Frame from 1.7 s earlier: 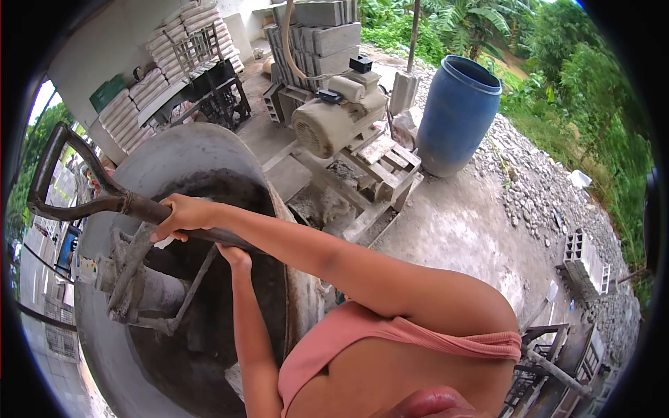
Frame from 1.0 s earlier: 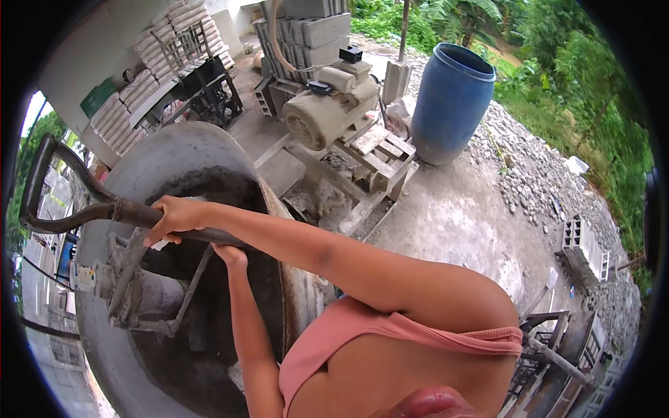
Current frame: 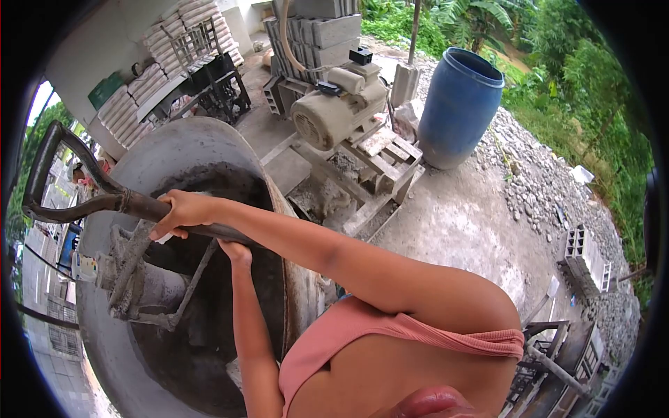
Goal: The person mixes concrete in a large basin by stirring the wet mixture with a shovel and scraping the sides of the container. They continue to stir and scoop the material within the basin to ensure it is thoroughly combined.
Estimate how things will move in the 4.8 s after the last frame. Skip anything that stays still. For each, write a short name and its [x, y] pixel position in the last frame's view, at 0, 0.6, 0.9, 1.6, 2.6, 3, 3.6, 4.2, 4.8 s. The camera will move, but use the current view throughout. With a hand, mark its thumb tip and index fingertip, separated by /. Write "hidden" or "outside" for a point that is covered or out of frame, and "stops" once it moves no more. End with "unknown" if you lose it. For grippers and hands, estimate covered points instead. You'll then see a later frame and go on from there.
left hand: [215, 227]/[221, 214] [216, 228]/[222, 215] [217, 228]/[223, 216] [218, 228]/[224, 217] [219, 226]/[225, 215] [219, 227]/[225, 215] [219, 230]/[226, 218] [222, 230]/[228, 219] [209, 234]/[235, 232]
right hand: [156, 239]/[169, 230] [156, 240]/[167, 230] [157, 241]/[167, 231] [155, 242]/[163, 234] [157, 242]/[165, 235] [159, 244]/[170, 237] [158, 248]/[169, 238] [158, 247]/[172, 237] [152, 252]/[162, 242]

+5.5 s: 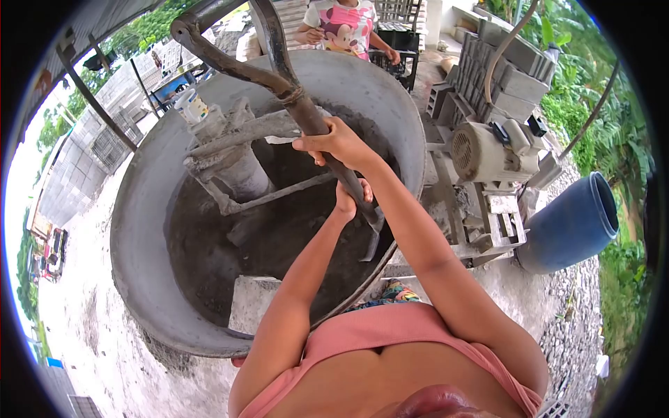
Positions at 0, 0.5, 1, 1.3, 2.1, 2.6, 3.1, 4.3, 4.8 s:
metal shovel with D-handle: [315, 126] [322, 127] [334, 129] [336, 132] [329, 129] [324, 129] [325, 129] [343, 126] [343, 119]
left hand: [342, 169]/[366, 190] [352, 173]/[369, 191] [366, 179]/[376, 195] [368, 181]/[377, 198] [361, 178]/[372, 196] [359, 178]/[370, 194] stops
right hand: [297, 145]/[310, 143] [302, 146]/[315, 145] [315, 149]/[327, 147] [317, 152]/[330, 151] [308, 151]/[322, 149] [302, 149]/[317, 148] [305, 148]/[318, 146] [311, 147]/[321, 148] [311, 143]/[317, 140]

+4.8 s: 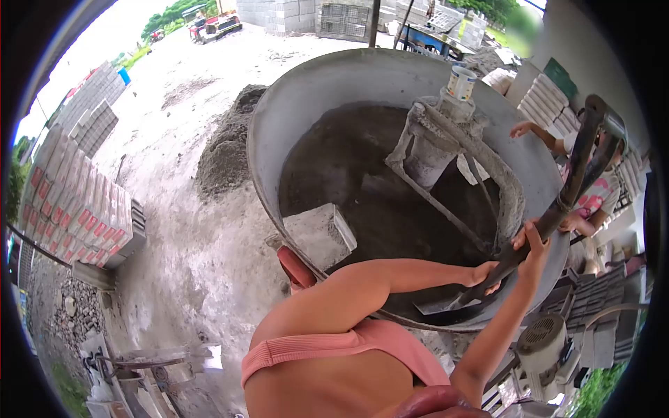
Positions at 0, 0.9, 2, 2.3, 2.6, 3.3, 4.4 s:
metal shovel with D-handle: [544, 230] [526, 233] [527, 237] [535, 248] [526, 257] [530, 258] [508, 263]
left hand: [502, 267]/[497, 283] [499, 263]/[494, 279] [498, 265]/[495, 281] [504, 263]/[507, 274] [502, 263]/[505, 278] [505, 266]/[510, 280] [498, 274]/[499, 288]
right hand: [529, 222]/[529, 223] [505, 240]/[506, 255] [505, 249]/[505, 260] [512, 248]/[512, 253] [504, 251]/[502, 262] [511, 249]/[509, 261] [488, 260]/[491, 272]

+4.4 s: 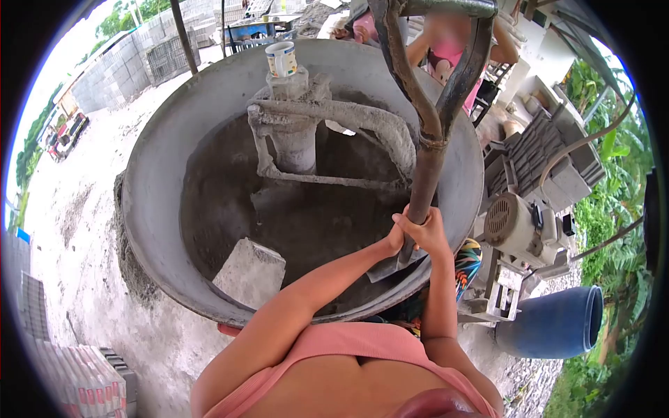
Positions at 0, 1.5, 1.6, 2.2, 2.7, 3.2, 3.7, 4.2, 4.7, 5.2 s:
left hand: [418, 215]/[428, 224] [419, 227]/[424, 221] [418, 226]/[423, 221] [418, 230]/[423, 225] [419, 228]/[424, 224] [418, 226]/[425, 221] [417, 220]/[427, 222] stops

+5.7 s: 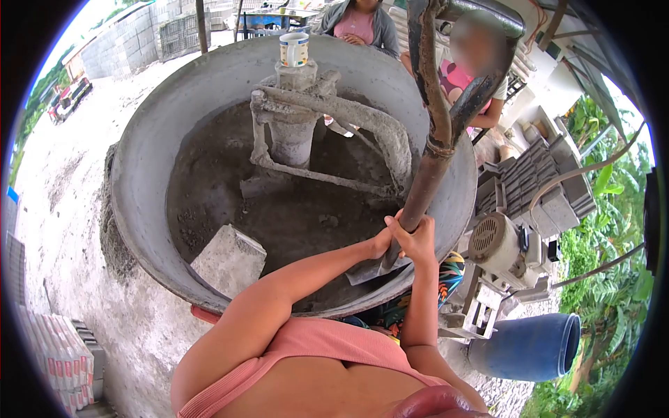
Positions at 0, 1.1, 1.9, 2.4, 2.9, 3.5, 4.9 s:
metal shovel with D-handle: [414, 208] [414, 209] [413, 209] [413, 210] [403, 208] [398, 205] [406, 206]

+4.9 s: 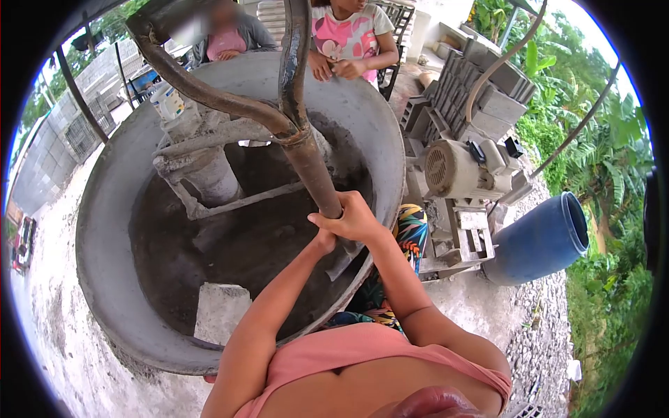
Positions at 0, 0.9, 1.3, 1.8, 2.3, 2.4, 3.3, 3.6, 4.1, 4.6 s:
metal shovel with D-handle: [324, 194] [319, 193] [317, 194] stops

